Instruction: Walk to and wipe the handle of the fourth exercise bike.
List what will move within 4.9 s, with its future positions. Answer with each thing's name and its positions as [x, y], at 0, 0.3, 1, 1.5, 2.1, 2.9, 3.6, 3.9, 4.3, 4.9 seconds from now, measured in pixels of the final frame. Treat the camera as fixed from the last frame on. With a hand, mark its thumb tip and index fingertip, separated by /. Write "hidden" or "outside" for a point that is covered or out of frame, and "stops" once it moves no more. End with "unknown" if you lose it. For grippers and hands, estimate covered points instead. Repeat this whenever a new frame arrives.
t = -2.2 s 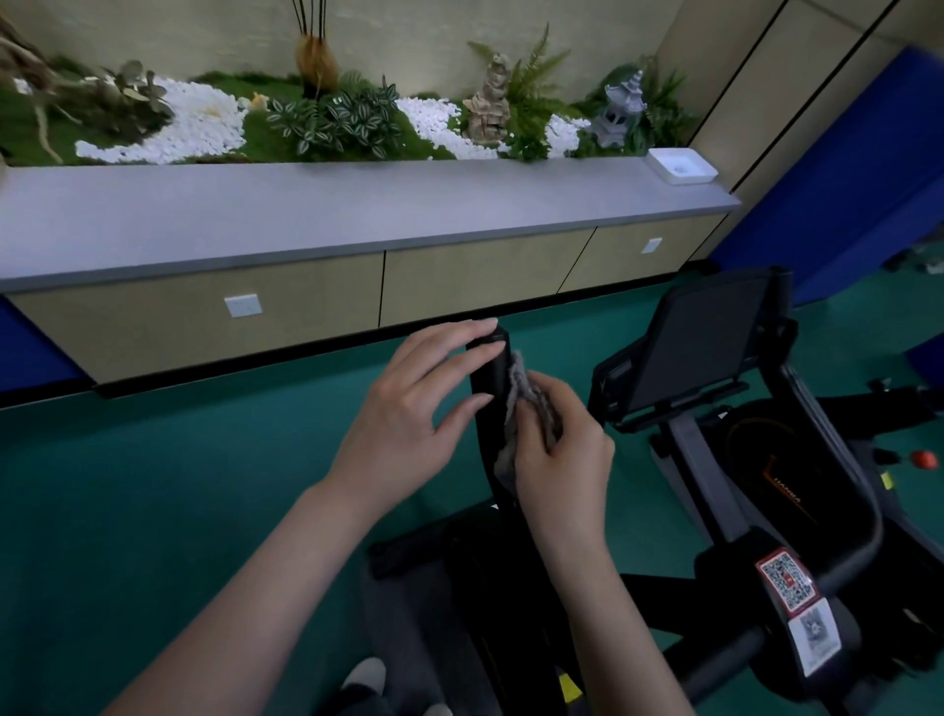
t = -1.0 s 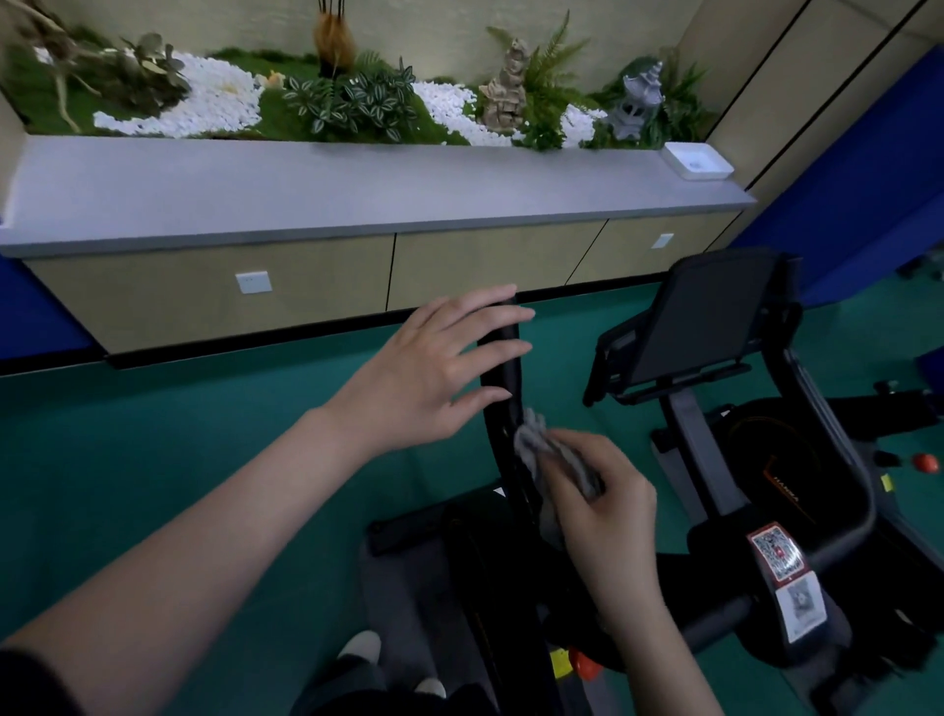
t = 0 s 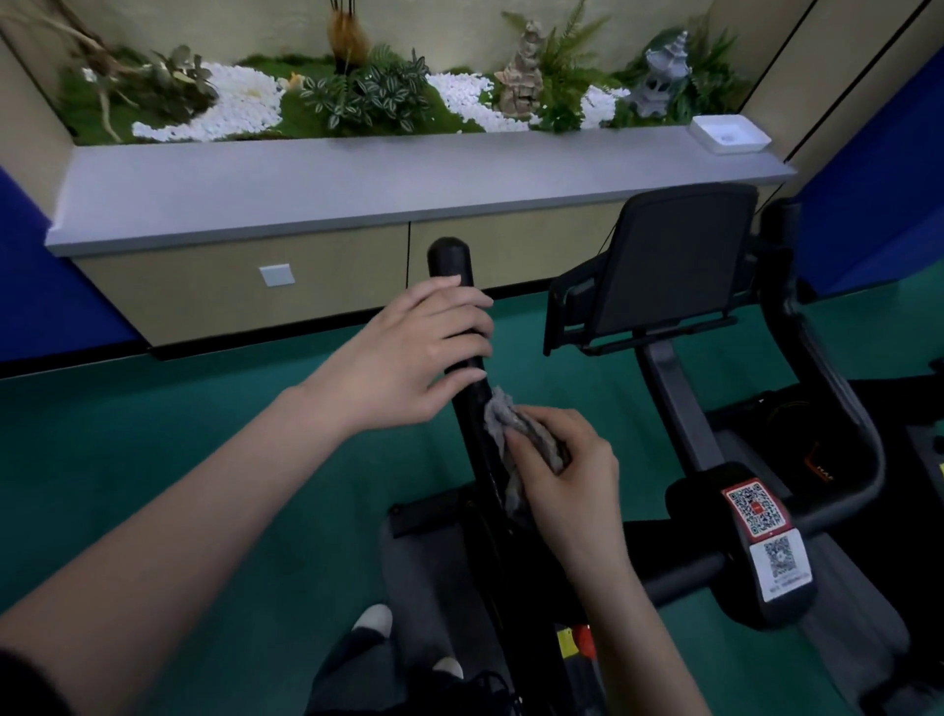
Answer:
gray cleaning cloth: [519, 438] [538, 479] [459, 446] [478, 477] [482, 488] [528, 491] [558, 532] [554, 543] [554, 552] [532, 608]
left hand: [484, 365]/[480, 354] [485, 366]/[481, 354] [477, 359]/[478, 352] [474, 351]/[484, 346] [472, 384]/[488, 363] [482, 430]/[491, 398] [486, 437]/[493, 397] [502, 491]/[514, 452] [507, 493]/[515, 455] [510, 491]/[516, 454]
right hand: [511, 435]/[505, 419] [530, 470]/[524, 460] [462, 451]/[481, 450] [485, 479]/[501, 481] [486, 488]/[513, 487] [534, 459]/[520, 446] [541, 495]/[533, 494] [547, 510]/[537, 493] [566, 556]/[574, 530] [545, 605]/[564, 608]

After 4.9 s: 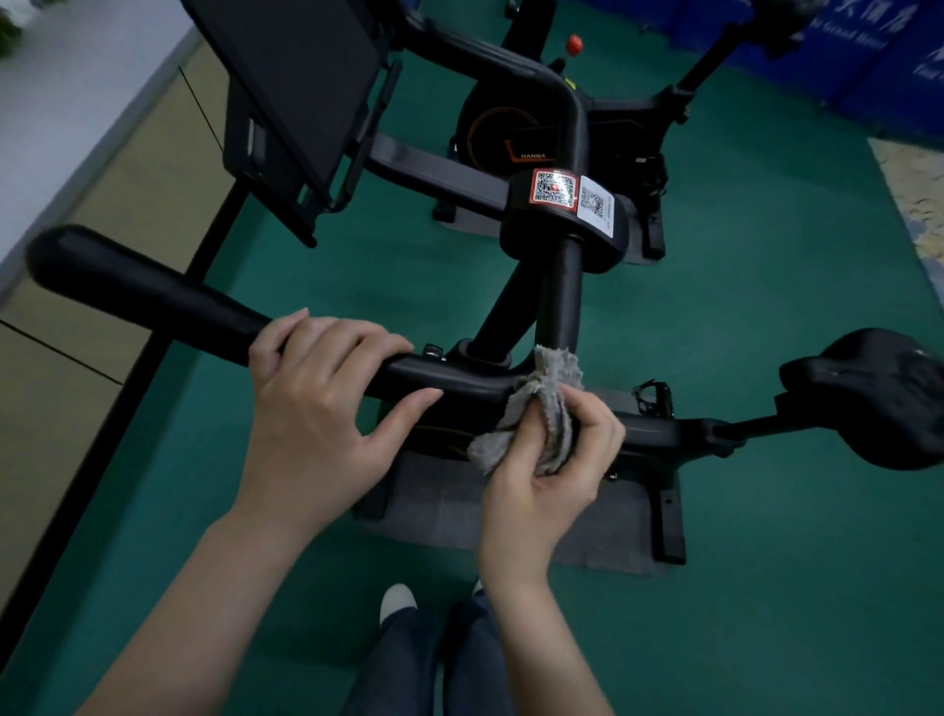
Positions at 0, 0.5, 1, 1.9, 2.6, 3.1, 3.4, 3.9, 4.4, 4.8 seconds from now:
gray cleaning cloth: [537, 413] [526, 432] [431, 443] [506, 443] [569, 403] [576, 354] [591, 286] [558, 276] [551, 337] [534, 276]
left hand: [434, 374]/[400, 348] [435, 371]/[399, 346] [421, 373]/[399, 342] [471, 390]/[451, 351] [506, 360]/[472, 366] [501, 356]/[474, 371] [498, 357]/[473, 373] [492, 355]/[470, 371] [474, 345]/[470, 371] [485, 345]/[475, 370]
right hand: [539, 401]/[551, 386] [543, 416]/[557, 396] [437, 425]/[438, 402] [514, 427]/[525, 417] [563, 388]/[573, 371] [572, 349]/[576, 325] [583, 277]/[587, 264] [552, 279]/[543, 259] [549, 341]/[533, 335] [515, 264]/[520, 259]

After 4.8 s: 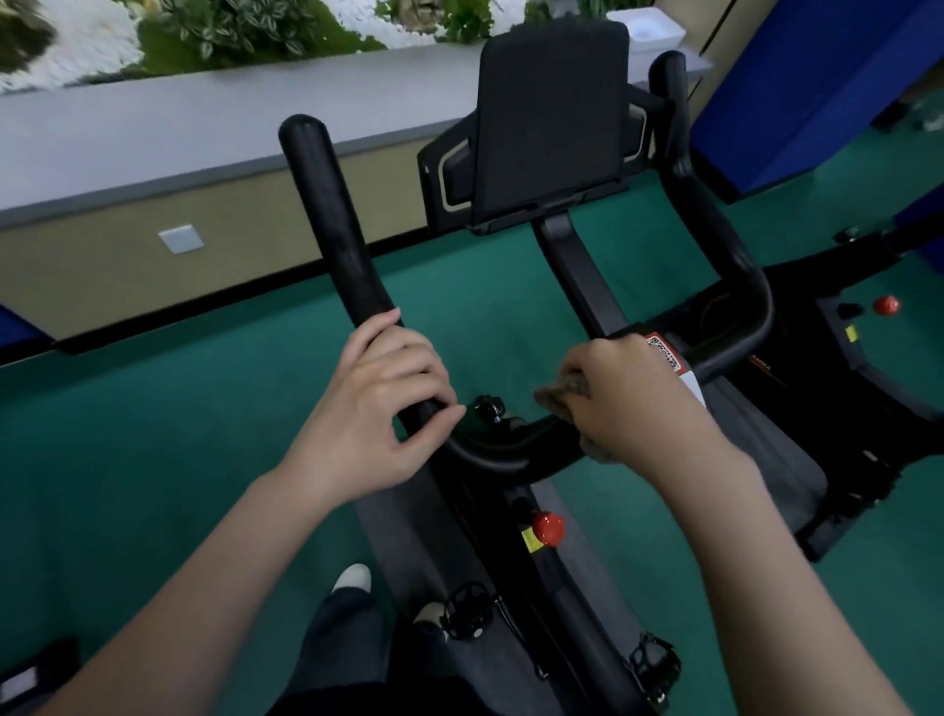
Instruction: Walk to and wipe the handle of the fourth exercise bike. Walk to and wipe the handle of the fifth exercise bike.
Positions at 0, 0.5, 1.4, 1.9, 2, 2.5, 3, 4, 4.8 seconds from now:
gray cleaning cloth: [571, 402] [482, 424] [638, 455] [583, 481] [537, 495] [437, 512] [455, 567] outside hidden
left hand: [464, 398]/[447, 411] [443, 378]/[445, 388] [440, 380]/[440, 395] [440, 380]/[439, 393] [440, 378]/[439, 393] [440, 377]/[439, 391] [398, 445]/[404, 405] outside unknown
right hand: [564, 378]/[573, 379] [459, 397]/[455, 404] [651, 446]/[656, 439] [592, 479]/[584, 476] [568, 487]/[560, 483] [471, 507]/[459, 517] [465, 543]/[459, 549] outside unknown

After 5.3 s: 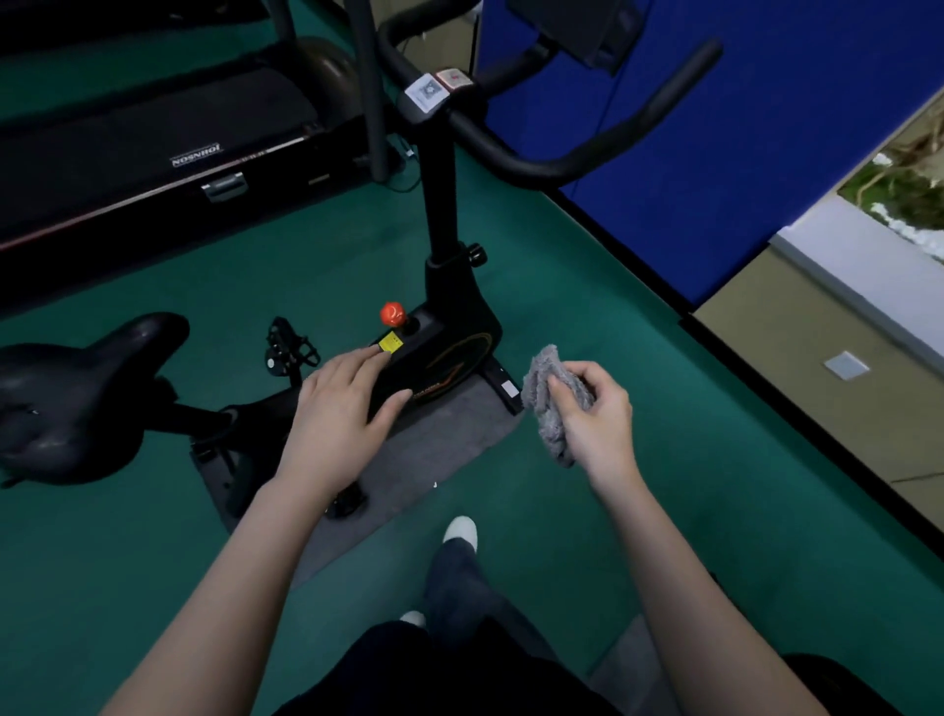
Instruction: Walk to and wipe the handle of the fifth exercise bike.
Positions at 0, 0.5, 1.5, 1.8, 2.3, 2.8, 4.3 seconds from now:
gray cleaning cloth: [552, 399] [562, 265] [499, 100] [470, 118] [479, 117] [485, 122] [446, 172]
left hand: [403, 390]/[386, 350] [449, 279]/[425, 246] [453, 90]/[454, 64] [452, 91]/[461, 74] [450, 86]/[463, 74] [450, 85]/[463, 76] [442, 84]/[462, 73]
right hand: [550, 377]/[551, 372] [559, 250]/[561, 239] [501, 95]/[503, 79] [470, 120]/[472, 112] [472, 111]/[465, 101] [481, 120]/[475, 109] [456, 170]/[450, 158]

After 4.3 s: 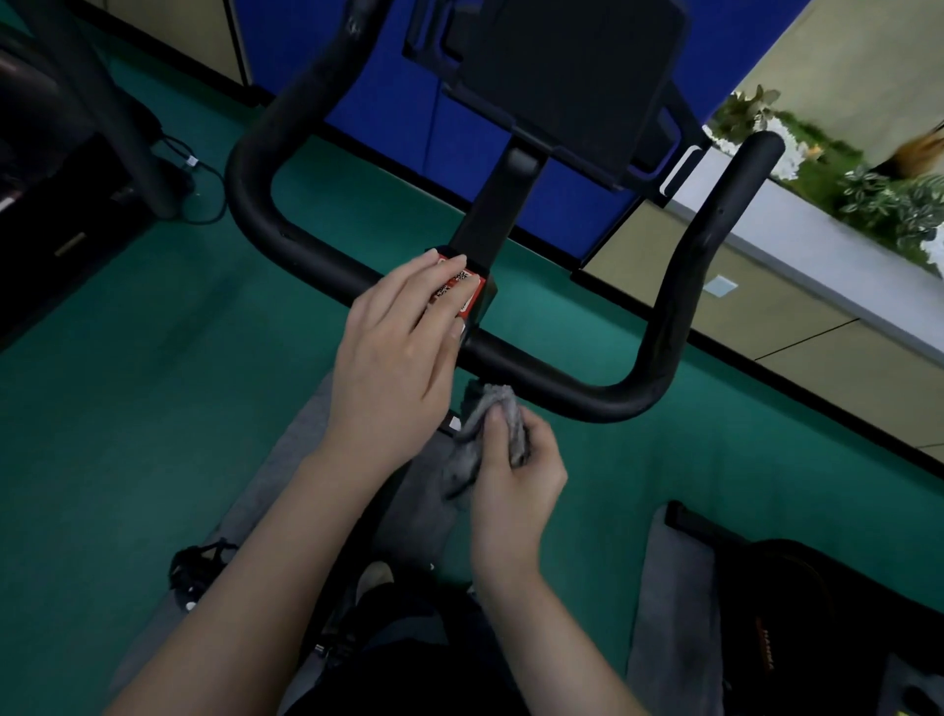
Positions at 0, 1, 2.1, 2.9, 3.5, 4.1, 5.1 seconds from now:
gray cleaning cloth: [490, 430] [472, 419] [475, 430] [560, 461] [637, 439] [641, 411] [611, 380]
left hand: [449, 312]/[465, 272] [450, 312]/[470, 273] [452, 316]/[472, 273] [568, 369]/[578, 337] [576, 387]/[571, 371] [570, 386]/[570, 370] [588, 408]/[565, 368]
right hand: [496, 414]/[492, 411] [465, 402]/[465, 392] [479, 397]/[482, 380] [543, 421]/[533, 399] [623, 432]/[641, 419] [626, 414]/[648, 390] [580, 370]/[574, 371]

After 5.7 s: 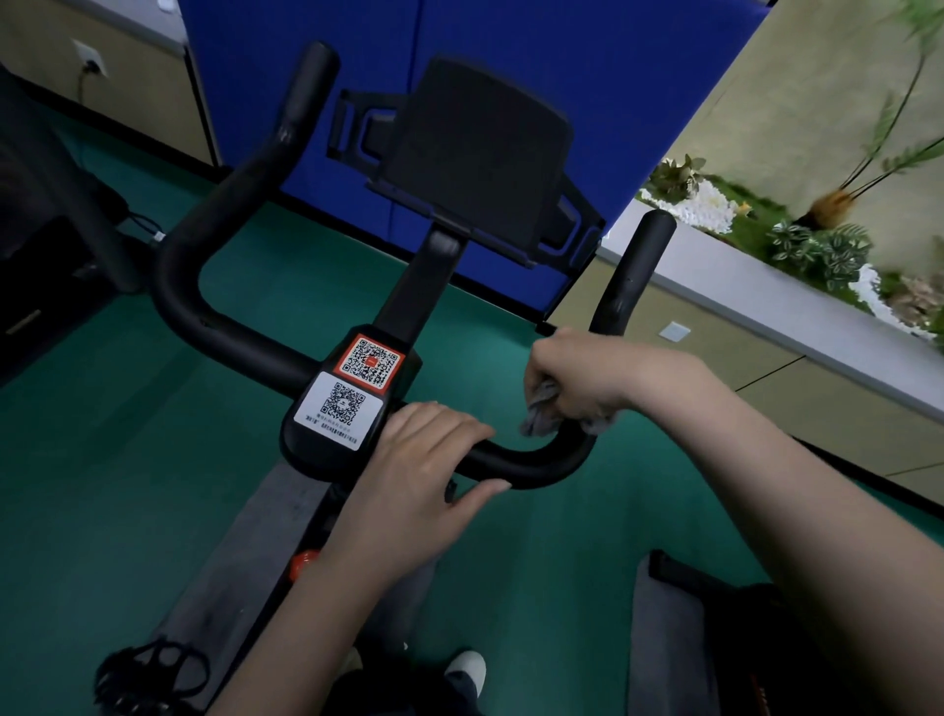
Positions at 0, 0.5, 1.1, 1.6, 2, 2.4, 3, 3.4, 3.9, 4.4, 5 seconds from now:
gray cleaning cloth: [555, 410] [556, 393] [604, 414] [614, 425] [599, 454] [577, 484] [577, 494] [609, 446] [624, 392] [621, 355] [591, 361]
left hand: [509, 472]/[487, 436] [508, 476]/[490, 440] [570, 458]/[545, 437] [574, 456]/[562, 431] [575, 452]/[561, 429] [578, 453]/[563, 430] [600, 437]/[585, 393] [619, 415]/[589, 382] [611, 413]/[584, 383] [611, 419]/[578, 389] [611, 423]/[572, 390]
right hand: [540, 419]/[533, 405] [574, 388]/[543, 385] [602, 427]/[610, 402] [614, 425]/[628, 409] [596, 451]/[601, 433] [570, 472]/[569, 446] [566, 466]/[558, 442] [597, 435]/[601, 424] [609, 389]/[626, 370] [615, 359]/[611, 338] [580, 375]/[569, 373]

